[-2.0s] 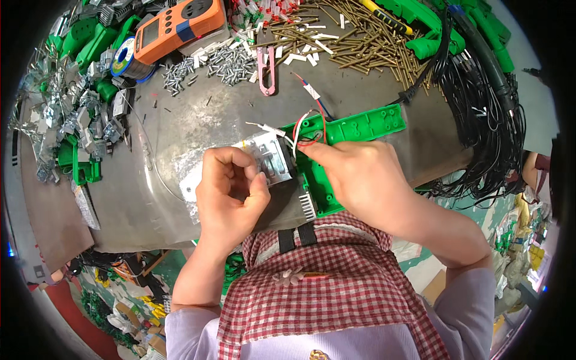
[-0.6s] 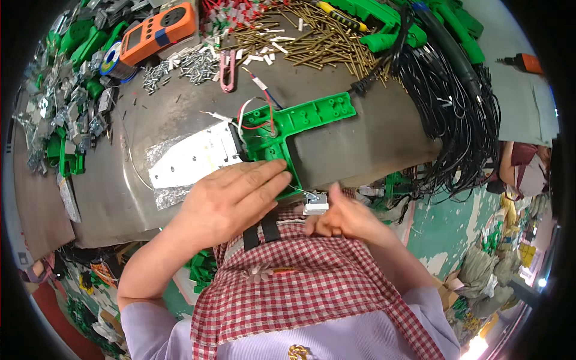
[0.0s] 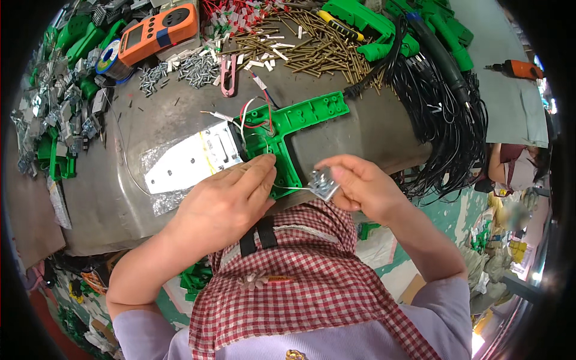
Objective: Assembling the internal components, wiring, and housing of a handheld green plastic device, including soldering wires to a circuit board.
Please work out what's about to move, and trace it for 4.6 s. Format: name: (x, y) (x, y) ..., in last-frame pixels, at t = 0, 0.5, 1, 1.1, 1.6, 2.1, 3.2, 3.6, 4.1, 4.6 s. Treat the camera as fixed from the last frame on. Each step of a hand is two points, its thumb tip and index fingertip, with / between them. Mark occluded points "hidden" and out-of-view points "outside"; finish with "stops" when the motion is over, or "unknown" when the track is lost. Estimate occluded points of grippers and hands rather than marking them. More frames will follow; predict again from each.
metal and ceramic thermostat switch: (323, 184) (306, 167) (301, 166) (291, 183) (289, 176) (285, 173) (275, 178) stops
yellow and black soldering iron: hidden hidden hidden hidden hidden hidden outside outside (296, 7) (293, 7)
strand of solder wire: (127, 169) (127, 169) (127, 169) (127, 169) (127, 169) (127, 169) (182, 128) (216, 91) (234, 99) (228, 98)
left hand: (263, 203)/(273, 170) (263, 204)/(267, 170) (260, 202)/(269, 159) (261, 202)/(271, 158) (266, 202)/(282, 131) (191, 193)/(190, 177) (177, 152)/(173, 141) (199, 100)/(193, 89) (214, 99)/(211, 86) (210, 99)/(206, 87)
right hand: (327, 181)/(315, 168) (312, 182)/(307, 152) (309, 177)/(309, 150) (302, 186)/(300, 162) (297, 191)/(287, 158) (298, 193)/(282, 146) (238, 51)/(237, 55) outside outside outside

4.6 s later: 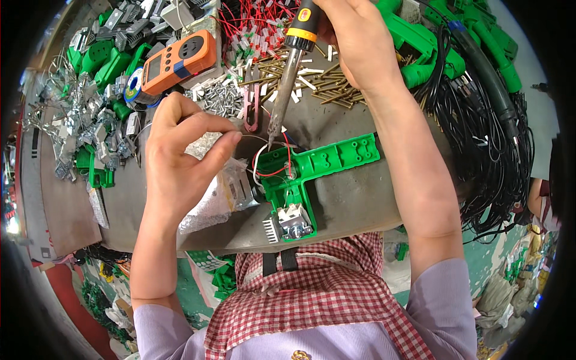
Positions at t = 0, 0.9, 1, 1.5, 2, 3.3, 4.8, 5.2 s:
yellow and black soldering iron: (300, 40) (297, 38) (317, 24) (313, 28) (316, 26) (224, 54) (327, 123) (318, 127)
strand of solder wire: (251, 136) (253, 132) (249, 116) (255, 111) (259, 111) (221, 149) (269, 210) (154, 181)
left hand: (230, 139)/(225, 128) (235, 137)/(230, 127) (234, 124)/(227, 115) (237, 116)/(231, 106) (242, 115)/(238, 105) (216, 154)/(208, 148) (267, 208)/(260, 202) (226, 190)/(215, 183)
right hand: outside/(305, 3) outside/(304, 2) outside outside/(322, 4) outside/(332, 10) outside/(263, 12) (371, 56)/(353, 55) (362, 57)/(354, 68)

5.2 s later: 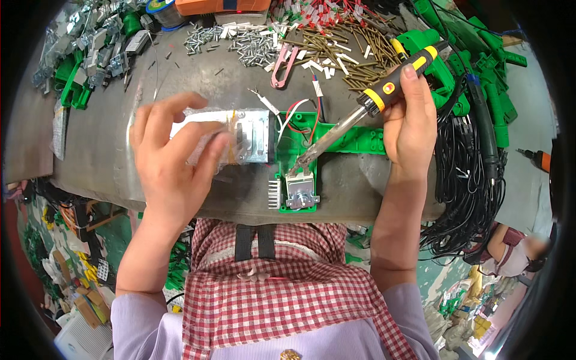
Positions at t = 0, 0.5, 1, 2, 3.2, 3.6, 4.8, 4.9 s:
yellow and black soldering iron: (371, 102) (368, 101) (370, 102) (388, 105) (382, 105) stops
white lead wire with sleeve: (269, 105) (272, 151) (287, 154) (294, 141) hidden hidden (290, 139) (289, 140)
left hand: (229, 138)/(223, 124) (254, 143)/(277, 133) (278, 160)/(286, 147) (281, 164)/(288, 155) unknown
right hand: (411, 66)/(397, 72) (406, 70)/(391, 71) (410, 70)/(395, 71) (424, 77)/(414, 78) (417, 77)/(405, 79) stops

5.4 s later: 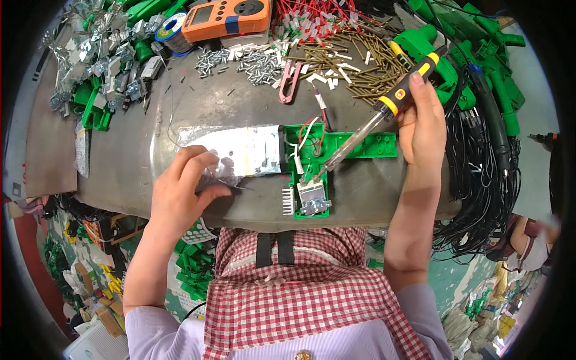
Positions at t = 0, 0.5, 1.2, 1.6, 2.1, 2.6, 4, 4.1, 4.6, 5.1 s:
yellow and black soldering iron: (386, 108) (381, 105) (379, 107) (378, 107) (371, 112) (371, 112) (373, 108) (375, 110) (378, 111) (415, 99)
strand of solder wire: (225, 184) (278, 187) (294, 174) (247, 172) hidden hidden (195, 112) stops
black power cord with blue and red leads: hidden hidden hidden hidden (338, 135) (339, 132) (374, 129) (376, 128) (384, 130) (402, 124)
left hand: (220, 186)/(212, 165) (264, 184)/(263, 175) (279, 175)/(280, 166) (247, 139)/(241, 134) (330, 104)/(331, 111) (327, 109)/(326, 123) (288, 165)/(288, 157) (287, 167)/(288, 158) (293, 168)/(295, 160) (295, 168)/(296, 159)
right hand: (417, 74)/(406, 80) (411, 73)/(400, 80) (411, 72)/(396, 81) (406, 72)/(395, 84) (398, 77)/(389, 85) (399, 76)/(389, 85) (406, 73)/(392, 76) (403, 73)/(390, 78) (410, 79)/(397, 85) (450, 76)/(436, 78)

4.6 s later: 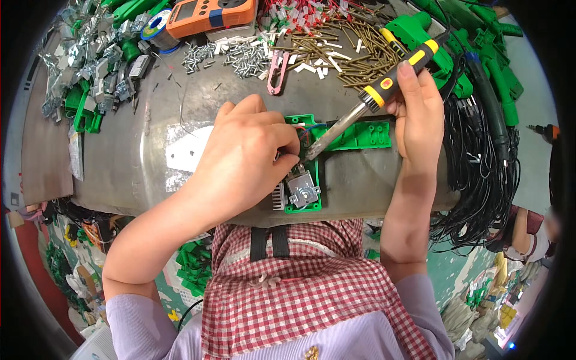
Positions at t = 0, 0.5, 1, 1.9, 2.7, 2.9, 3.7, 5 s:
yellow and black soldering iron: (372, 99) (413, 82) outside hidden hidden hidden hidden outside
black power cord with blue and red leads: (378, 118) (397, 112) (400, 116) (355, 121) (328, 127) (316, 128) (399, 112) hidden
white wire with insulating tube: hidden hidden hidden (293, 127) (293, 127) (293, 127) (293, 127) (304, 107)
right hand: (404, 64)/(391, 72) (447, 62)/(432, 63) outside (355, 84)/(338, 80) (323, 118)/(317, 108) (318, 122)/(313, 112) (318, 136)/(315, 121) (308, 114)/(310, 110)

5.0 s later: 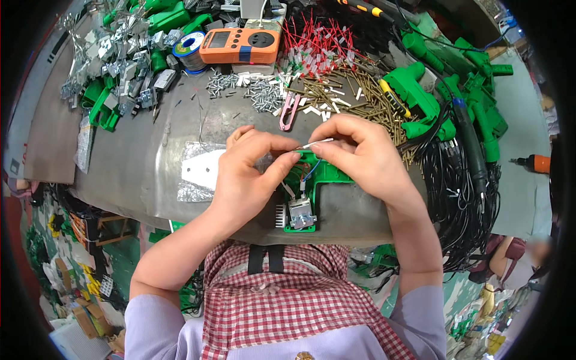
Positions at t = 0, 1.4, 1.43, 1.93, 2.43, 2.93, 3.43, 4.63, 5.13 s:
white lead wire with sleeve: (288, 190) (288, 190) (288, 190) (292, 195) (295, 199) (292, 200) (295, 204) hidden hidden
left hand: (292, 157)/(290, 151) (300, 158)/(304, 150) (301, 158)/(305, 150) (282, 184)/(286, 177) (280, 190)/(288, 188) (271, 192)/(283, 189) (275, 195)/(285, 194) (285, 190)/(289, 185) (287, 195)/(293, 191)
right hand: (314, 151)/(314, 148) (329, 153)/(331, 148) (328, 152)/(330, 147) (327, 154)/(332, 137) (287, 231)/(306, 195) (281, 234)/(301, 196) (282, 235)/(303, 199) (279, 234)/(303, 204) (279, 237)/(305, 206)

